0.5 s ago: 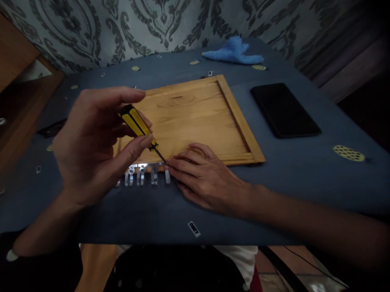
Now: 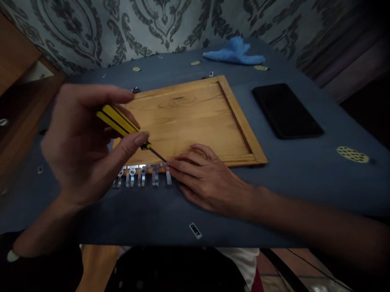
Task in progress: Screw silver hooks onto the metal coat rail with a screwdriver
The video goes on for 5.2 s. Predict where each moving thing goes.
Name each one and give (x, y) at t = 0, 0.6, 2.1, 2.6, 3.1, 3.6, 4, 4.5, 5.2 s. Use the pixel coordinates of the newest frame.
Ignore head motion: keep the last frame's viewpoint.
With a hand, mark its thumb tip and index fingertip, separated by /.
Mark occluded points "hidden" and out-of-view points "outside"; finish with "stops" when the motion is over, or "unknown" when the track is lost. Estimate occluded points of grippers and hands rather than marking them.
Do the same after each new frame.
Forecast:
yellow and black screwdriver: (141, 131) (139, 134) (134, 127) (142, 133) (141, 133) (140, 133) (141, 134) (141, 137) (144, 135)

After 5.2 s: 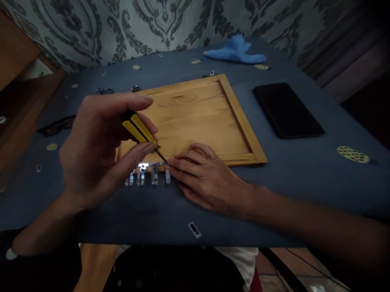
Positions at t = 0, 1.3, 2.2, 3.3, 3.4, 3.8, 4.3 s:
yellow and black screwdriver: (143, 133) (143, 132) (142, 132) (146, 132) (145, 133) (130, 124) (143, 132)
left hand: (157, 149)/(156, 93) (156, 149)/(155, 91) (156, 148)/(155, 92) (155, 152)/(154, 91) (159, 154)/(156, 94) (154, 144)/(134, 87) (158, 150)/(163, 91)

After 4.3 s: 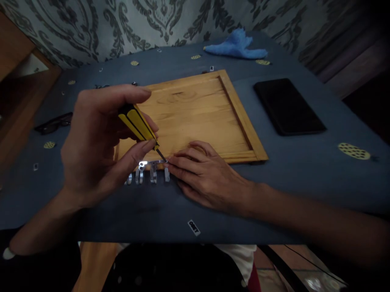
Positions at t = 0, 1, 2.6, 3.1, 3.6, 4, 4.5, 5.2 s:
yellow and black screwdriver: (141, 129) (139, 130) (144, 134) (141, 131) (140, 129) (144, 132) (142, 129) (145, 163)

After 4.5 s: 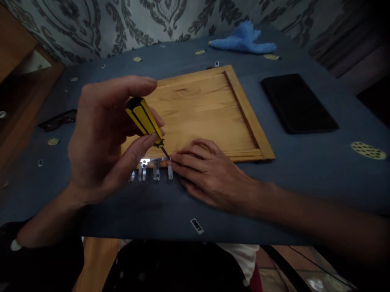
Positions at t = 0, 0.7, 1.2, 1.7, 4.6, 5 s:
yellow and black screwdriver: (147, 124) (148, 161) (152, 166) (152, 168) hidden (144, 138)
right hand: (181, 178)/(163, 169) (181, 177)/(165, 167) (182, 178)/(167, 170) (186, 178)/(172, 171) (183, 180)/(171, 175) (184, 181)/(171, 175)

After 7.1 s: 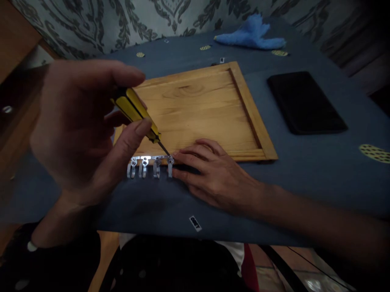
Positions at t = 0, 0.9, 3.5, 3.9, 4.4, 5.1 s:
yellow and black screwdriver: hidden (148, 121) hidden (147, 119) (149, 123) (152, 137)

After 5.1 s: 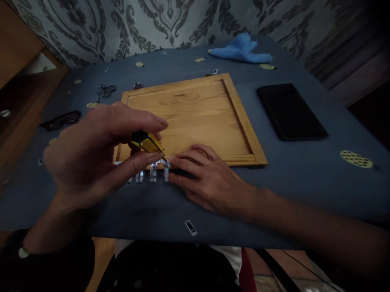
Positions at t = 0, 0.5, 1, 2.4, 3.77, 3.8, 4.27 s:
yellow and black screwdriver: (150, 144) (149, 138) (149, 131) (143, 130) (149, 131) (149, 131) (145, 135)
left hand: (160, 155)/(170, 125) (162, 151)/(168, 109) (158, 140)/(166, 94) (154, 135)/(151, 93) (160, 144)/(170, 100) (159, 141)/(167, 99) unknown

